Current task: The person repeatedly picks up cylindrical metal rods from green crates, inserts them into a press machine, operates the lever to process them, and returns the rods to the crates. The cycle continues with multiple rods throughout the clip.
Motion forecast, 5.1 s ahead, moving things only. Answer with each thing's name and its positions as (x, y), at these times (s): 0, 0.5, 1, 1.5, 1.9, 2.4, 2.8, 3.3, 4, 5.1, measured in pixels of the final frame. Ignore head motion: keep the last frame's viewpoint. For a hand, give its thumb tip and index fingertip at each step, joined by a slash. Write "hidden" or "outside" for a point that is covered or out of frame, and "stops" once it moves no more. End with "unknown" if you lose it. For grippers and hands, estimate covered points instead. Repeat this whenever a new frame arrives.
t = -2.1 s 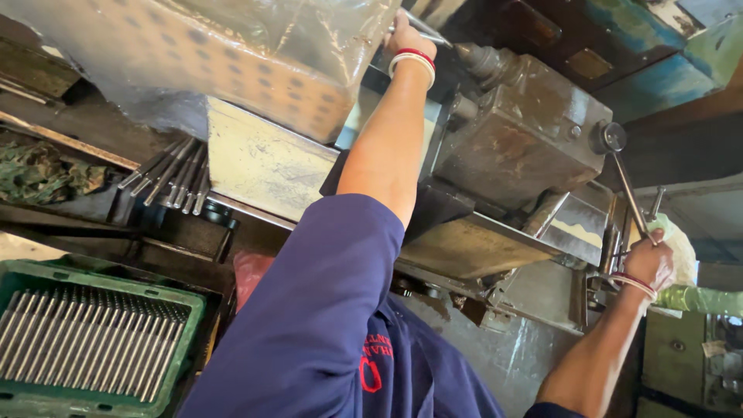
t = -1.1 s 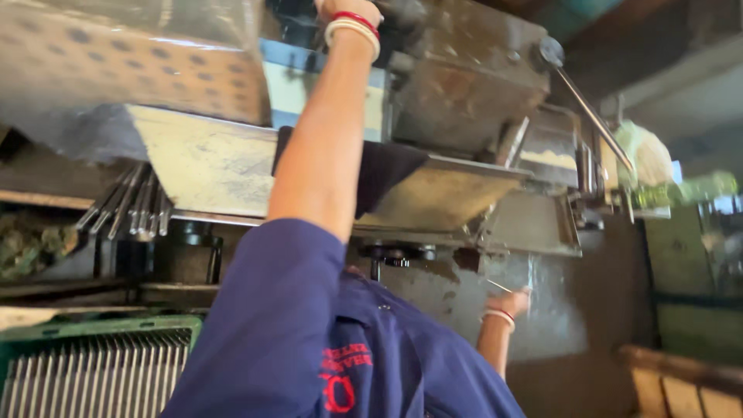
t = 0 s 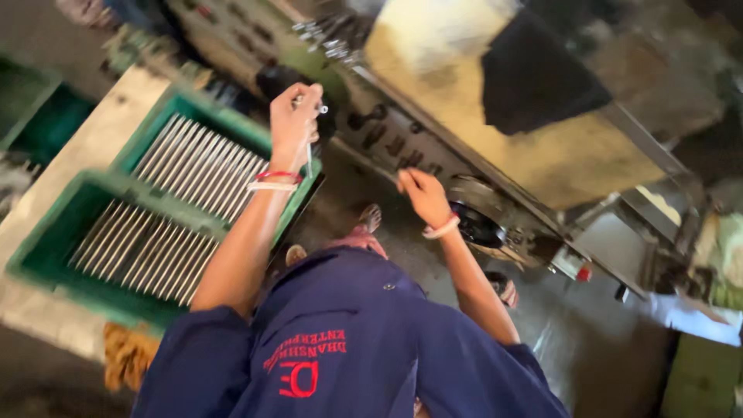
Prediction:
cylindrical steel rod: (308, 137) (261, 141) (253, 180) (239, 182) (282, 213) (285, 204) (283, 202) (283, 202) hidden hidden
cylindrical steel rod: hidden hidden hidden hidden hidden hidden (165, 226) (167, 218) (277, 206) (274, 173)
small metal hex key: hidden (314, 172) (280, 150) (284, 180) (287, 198) (293, 190) (303, 179) (290, 180) hidden (319, 179)
small metal clamp collar: (311, 107) (260, 136) (251, 139) (217, 168) (121, 241) hidden hidden hidden hidden (276, 168)
left hand: (317, 90)/(316, 103) (283, 113)/(277, 132) (275, 129)/(272, 152) (200, 144)/(215, 158) (132, 216)/(141, 221) (175, 222)/(167, 228) (171, 228)/(171, 234) (177, 224)/(169, 230) (278, 210)/(265, 205) (302, 150)/(292, 159)
right hand: (403, 177)/(404, 188) (310, 132)/(308, 152) (286, 153)/(287, 153) (262, 183)/(259, 171) (300, 197)/(289, 199) (305, 189)/(297, 191) (311, 180)/(303, 177) (301, 186)/(293, 182) (287, 207)/(299, 201) (324, 181)/(326, 187)

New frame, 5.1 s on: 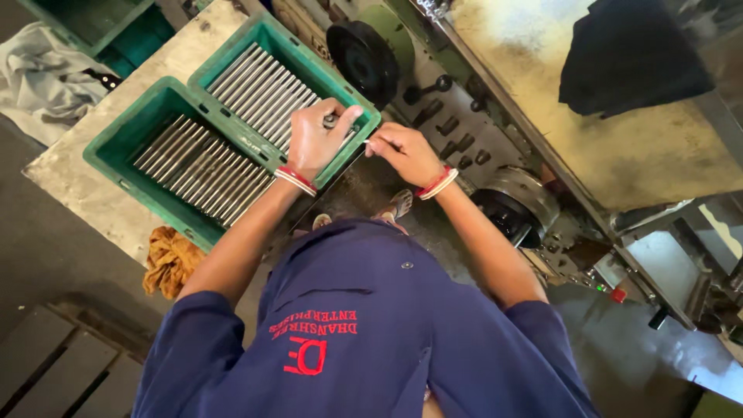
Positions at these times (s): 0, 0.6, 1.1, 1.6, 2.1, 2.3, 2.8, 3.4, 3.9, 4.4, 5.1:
cylindrical steel rod: (329, 123) (321, 164) (354, 120) (229, 136) (251, 158) (249, 161) (246, 168) (242, 177) stops
small metal clamp collar: (330, 120) (340, 121) (357, 116) (224, 99) (262, 145) (260, 148) (258, 153) (255, 158) stops
left hand: (357, 107)/(344, 116) (359, 110)/(351, 135) (384, 103)/(370, 127) (239, 103)/(225, 88) (264, 155)/(259, 129) (264, 160)/(259, 134) (314, 151)/(314, 129) (326, 161)/(325, 144) (326, 164)/(325, 147) (346, 140)/(346, 122) outside
right hand: (372, 144)/(372, 151) (369, 144)/(368, 135) (376, 150)/(386, 167) (445, 160)/(453, 180) (455, 203)/(461, 226) (452, 208)/(457, 226) (443, 215)/(449, 232) (439, 224)/(446, 239) (435, 226)/(441, 238) (469, 230)/(474, 233) outside

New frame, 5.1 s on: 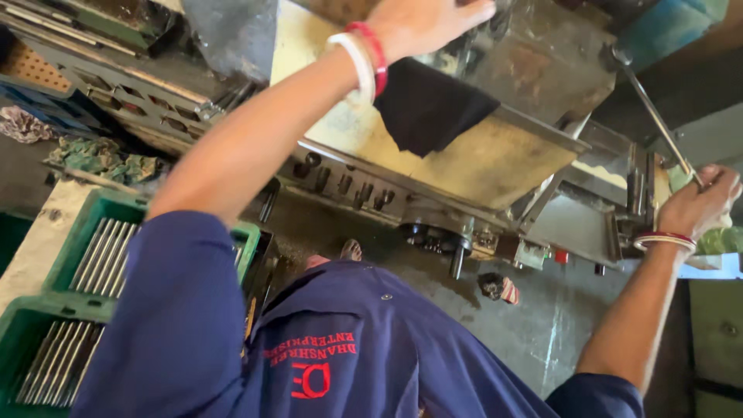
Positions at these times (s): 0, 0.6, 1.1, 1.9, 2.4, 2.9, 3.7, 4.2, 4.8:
steel machine lever: (659, 120) (668, 99) (671, 90) (669, 85) (678, 78) hidden hidden hidden hidden
cylindrical steel rod: hidden outside outside outside (416, 34) (285, 125) (134, 282) (134, 284) (150, 284)
small metal hex key: hidden hidden hidden hidden hidden hidden (165, 275) (180, 264) (159, 271)
small metal clamp collar: hidden hidden outside outside (399, 16) (290, 116) (139, 277) (141, 277) (141, 267)
left hand: (471, 16)/(454, 19) outside/(444, 1) outside outside outside (317, 119)/(282, 83) (138, 253)/(156, 267) (138, 254)/(145, 268) (145, 251)/(155, 267)
right hand: (706, 178)/(703, 180) (697, 133)/(690, 154) (697, 129)/(688, 148) (695, 132)/(686, 152) (723, 113)/(725, 123) (360, 213)/(359, 203) (171, 264)/(184, 279) (184, 252)/(191, 266) (161, 271)/(169, 276)

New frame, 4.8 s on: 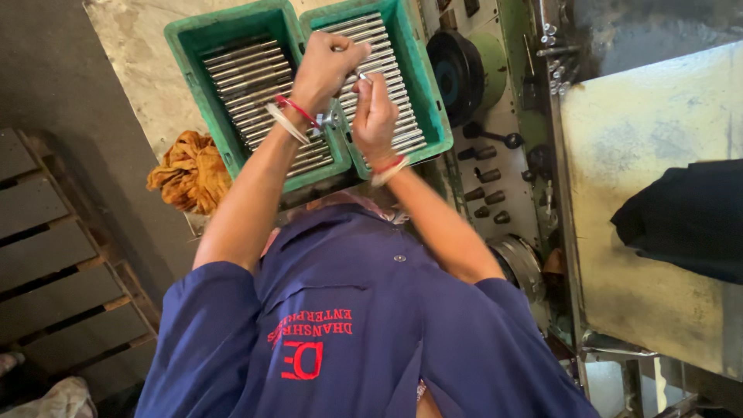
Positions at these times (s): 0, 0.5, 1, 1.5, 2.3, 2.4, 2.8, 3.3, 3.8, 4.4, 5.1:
cylindrical steel rod: (338, 75) (335, 101) (382, 134) (388, 125) (385, 124) (385, 124) hidden hidden hidden hidden hidden
cylindrical steel rod: hidden hidden hidden (266, 69) (286, 63) (322, 77) (401, 123) (422, 107) (415, 94) (379, 136) (382, 70)
small metal hex key: (361, 77) hidden hidden hidden (413, 118) (411, 108) (420, 115) (433, 125) (447, 135) (471, 116) (415, 114)
small metal clamp collar: (342, 52) (321, 68) hidden hidden hidden hidden hidden (407, 85) (417, 92) (417, 104) (387, 64)
left hand: (363, 45)/(349, 65) (328, 40)/(330, 68) (271, 63)/(264, 59) (271, 75)/(260, 76) (279, 73)/(266, 72) (309, 84)/(295, 83) (400, 102)/(385, 96) (418, 65)/(423, 77) (451, 89)/(428, 93) (444, 106)/(419, 127) (422, 63)/(404, 86)
right hand: (364, 80)/(358, 88) (333, 116)/(335, 102) (405, 135)/(399, 125) (411, 119)/(402, 114) (407, 121)/(410, 112) (401, 113)/(408, 103) (416, 139)/(420, 130) (429, 130)/(444, 133) (449, 143)/(447, 144) (443, 146)/(450, 137) (420, 119)/(430, 140)

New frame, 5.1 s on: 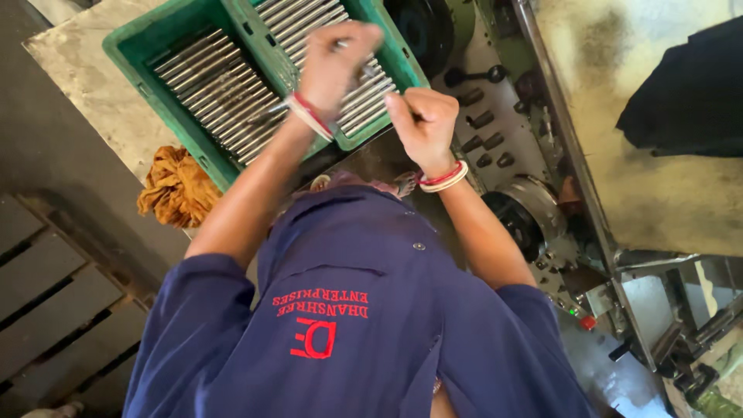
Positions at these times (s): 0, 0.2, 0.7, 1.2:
cylindrical steel rod: (338, 52) (299, 87) hidden hidden
small metal hex key: (388, 91) (376, 94) (345, 94) hidden
small metal clamp collar: (341, 45) (301, 82) (305, 109) hidden
left hand: (376, 35)/(364, 64) (317, 87)/(307, 80) (313, 125)/(299, 105) (363, 127)/(361, 95)
right hand: (388, 94)/(405, 114) (371, 99)/(373, 91) (417, 143)/(416, 131) (521, 235)/(531, 226)

